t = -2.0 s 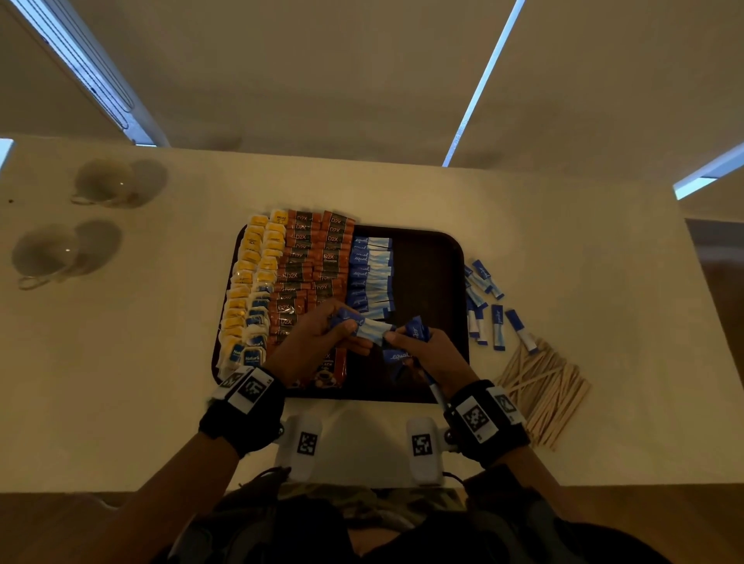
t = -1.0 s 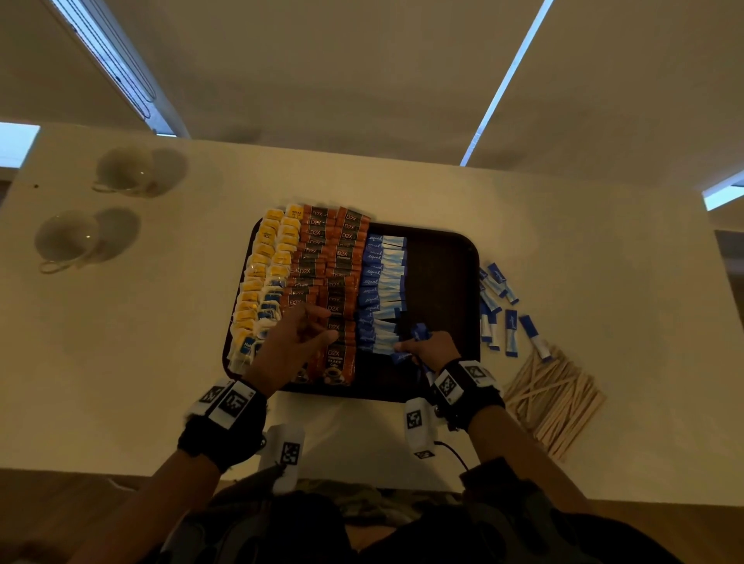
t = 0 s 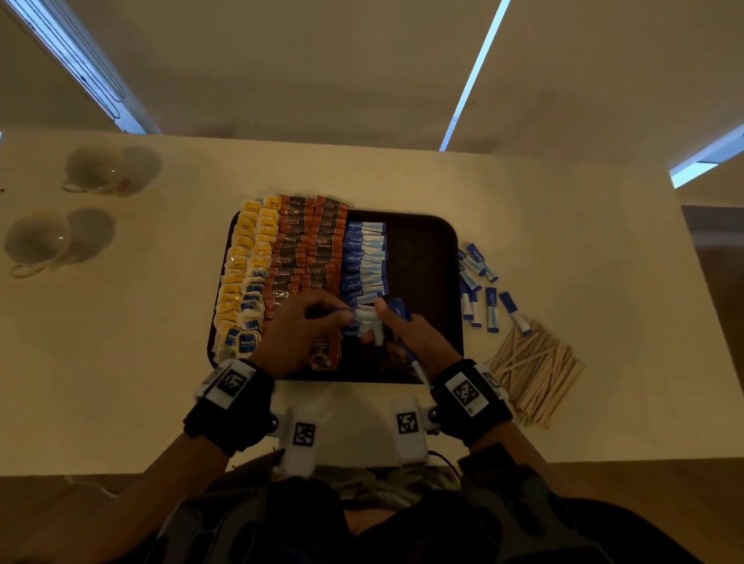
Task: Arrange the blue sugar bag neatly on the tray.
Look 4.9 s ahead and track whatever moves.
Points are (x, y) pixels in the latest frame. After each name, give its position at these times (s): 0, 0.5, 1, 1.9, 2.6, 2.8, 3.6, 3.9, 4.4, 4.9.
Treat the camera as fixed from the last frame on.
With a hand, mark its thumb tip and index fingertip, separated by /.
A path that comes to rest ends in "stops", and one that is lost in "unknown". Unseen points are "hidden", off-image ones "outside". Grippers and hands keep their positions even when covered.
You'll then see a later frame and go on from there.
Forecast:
bunch of blue sugar sachets: (400, 314) (409, 313) (400, 323) (367, 353) (405, 347) (411, 349) (404, 326) (400, 322) (383, 301) (385, 302)
few blue sugar sachets: (363, 316) (349, 345) (342, 345) (316, 334) (357, 353) (363, 355) (364, 343) (364, 340) hidden hidden
left hand: (347, 313)/(348, 311) (344, 329)/(347, 329) (341, 340)/(347, 331) (307, 328)/(309, 319) (334, 343)/(332, 334) (311, 355)/(308, 346) (284, 344)/(283, 334) (290, 338)/(288, 328) (360, 325)/(356, 328) (360, 348)/(363, 337)
right hand: (377, 300)/(361, 319) (387, 301)/(368, 300) (380, 306)/(362, 304) (335, 351)/(338, 349) (378, 356)/(387, 360) (383, 362)/(391, 364) (375, 343)/(396, 344) (376, 337)/(393, 343) (357, 293)/(362, 316) (358, 294)/(359, 315)

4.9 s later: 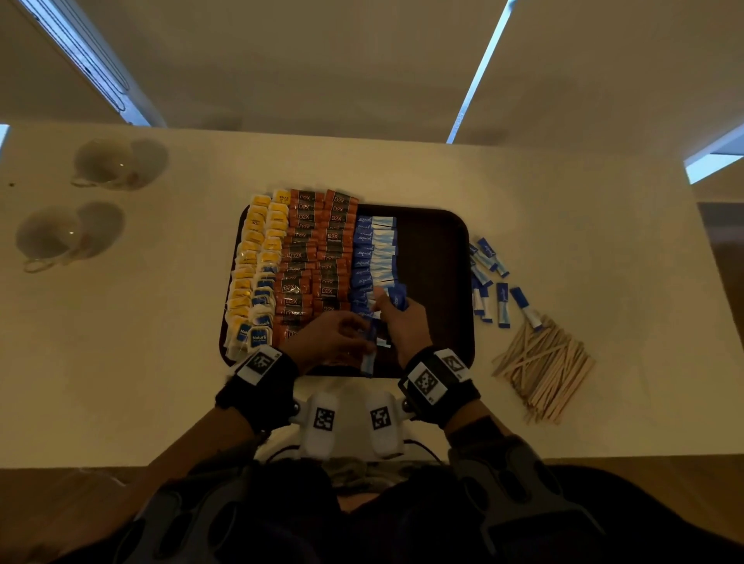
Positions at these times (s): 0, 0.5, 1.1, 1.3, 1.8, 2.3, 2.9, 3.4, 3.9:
bunch of blue sugar sachets: (398, 298) (384, 321) (364, 317) (362, 318) (373, 322) (368, 314) (385, 303) (395, 315) (426, 335)
few blue sugar sachets: (370, 349) (358, 333) (359, 347) (359, 351) (362, 343) (361, 341) (354, 328) (355, 320) (382, 349)
left hand: (373, 344)/(375, 334) (344, 314)/(356, 329) (359, 339)/(358, 316) (360, 328)/(360, 316) (344, 339)/(353, 330) (348, 334)/(354, 302) (337, 312)/(338, 308) (335, 303)/(338, 298) (339, 317)/(332, 309)
right hand: (371, 290)/(371, 311) (408, 279)/(356, 317) (378, 287)/(353, 314) (377, 289)/(347, 308) (376, 280)/(360, 308) (365, 276)/(366, 328) (364, 293)/(364, 324) (371, 324)/(377, 330) (402, 352)/(412, 351)

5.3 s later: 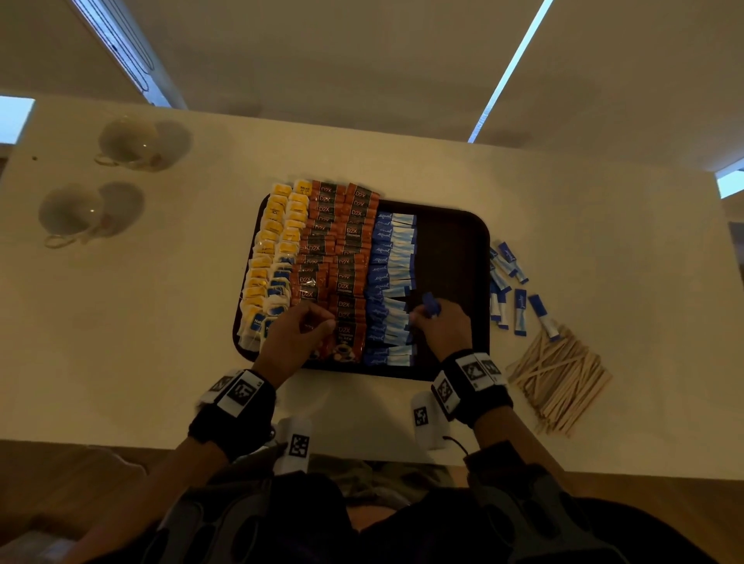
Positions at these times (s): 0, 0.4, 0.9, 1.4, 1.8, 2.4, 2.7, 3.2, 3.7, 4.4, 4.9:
bunch of blue sugar sachets: (430, 305) (406, 294) (402, 289) (434, 310) (429, 306) (392, 293) (400, 272) (456, 195) (466, 214) (501, 214) (469, 235)
left hand: (331, 319)/(329, 319) (322, 319)/(321, 319) (326, 320)/(325, 319) (331, 319)/(330, 319) (330, 320)/(331, 321) (388, 299)/(389, 281) (416, 280)/(414, 274) (429, 180)/(424, 184) (451, 188)/(444, 200) (470, 215)/(453, 233) (456, 216)/(450, 248)
right hand: (413, 313)/(416, 318) (398, 307)/(401, 304) (398, 299)/(400, 288) (417, 312)/(436, 312) (416, 312)/(422, 315) (373, 314)/(379, 309) (375, 306)/(380, 276) (496, 190)/(476, 185) (500, 239)/(498, 219) (521, 220)/(505, 233) (475, 237)/(471, 241)

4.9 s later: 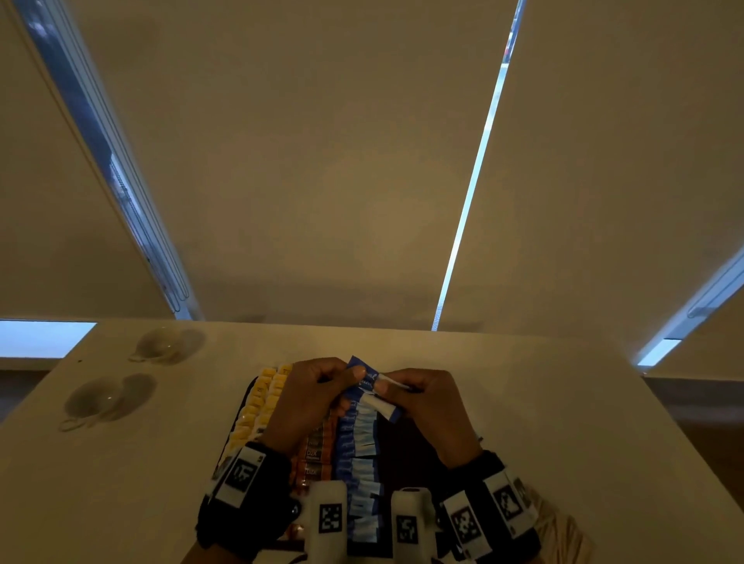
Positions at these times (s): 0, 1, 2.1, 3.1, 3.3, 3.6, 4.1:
bunch of blue sugar sachets: (371, 379) (374, 376) (356, 389) hidden hidden hidden hidden
blue sugar sachet: (378, 406) (300, 411) (297, 445) (354, 456) (355, 457) hidden hidden
left hand: (360, 367)/(359, 389) (285, 390)/(285, 397) (283, 428)/(284, 431) (298, 463)/(295, 465) (293, 461)/(291, 462) stops
right hand: (377, 381)/(372, 383) (393, 382)/(396, 378) (365, 393)/(368, 395) (370, 451)/(370, 448) (378, 447)/(383, 450) (373, 472)/(375, 477) (391, 465)/(393, 463)

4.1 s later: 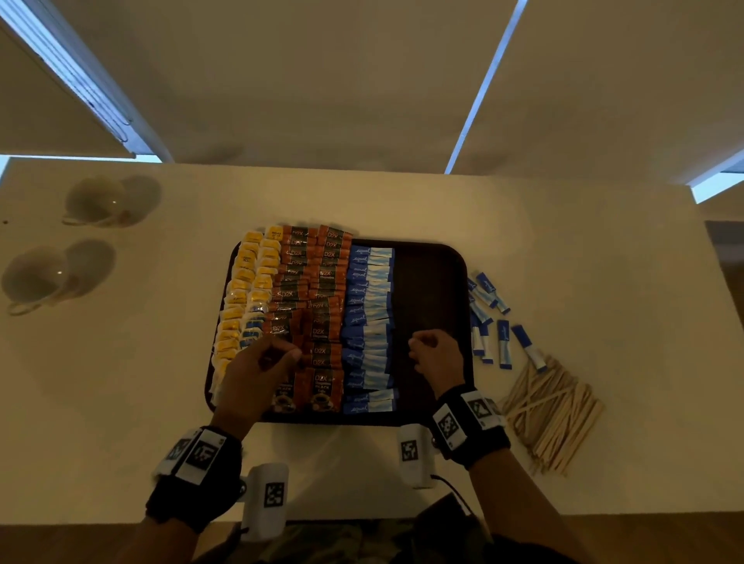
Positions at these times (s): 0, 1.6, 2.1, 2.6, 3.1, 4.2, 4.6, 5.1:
bunch of blue sugar sachets: (487, 313) (492, 318) (478, 320) (501, 316) (488, 313) (455, 374) (435, 359) (419, 362)
few blue sugar sachets: hidden hidden hidden hidden hidden (406, 360) (393, 372) (376, 382)
right hand: (411, 339)/(412, 336) (490, 330)/(492, 340) (478, 331)/(481, 332) (503, 334)/(513, 334) (491, 327)/(503, 327) (435, 372)/(432, 401) (411, 365)/(407, 381) (400, 377)/(404, 386)

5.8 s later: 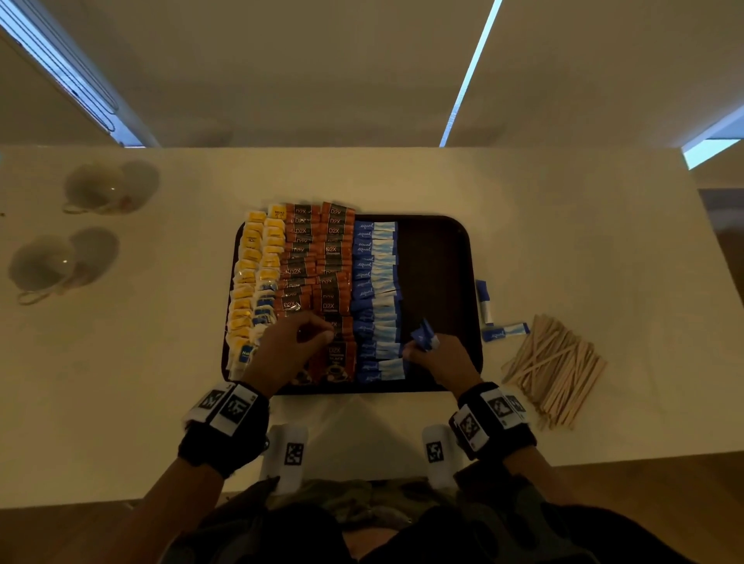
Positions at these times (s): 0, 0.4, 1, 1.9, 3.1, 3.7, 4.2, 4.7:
bunch of blue sugar sachets: (424, 336) (416, 322) (432, 318) (408, 274) (448, 304) (428, 299) (430, 309) (431, 322)
blue sugar sachet: hidden hidden (385, 331) (376, 290) hidden hidden hidden hidden
blue sugar sachet: hidden hidden hidden hidden (398, 307) (380, 312) hidden hidden
left hand: (330, 331)/(331, 327) (397, 336)/(403, 332) (362, 325)/(368, 321) (306, 324)/(306, 313) (339, 308)/(340, 307) (328, 317)/(327, 315) (387, 307)/(391, 305) (352, 311)/(350, 309)
right hand: (404, 352)/(411, 359) (385, 347)/(387, 355) (407, 325)/(394, 327) (392, 290)/(395, 289) (419, 311)/(419, 320) (401, 307)/(404, 317) (365, 340)/(354, 361) (398, 322)/(401, 329)

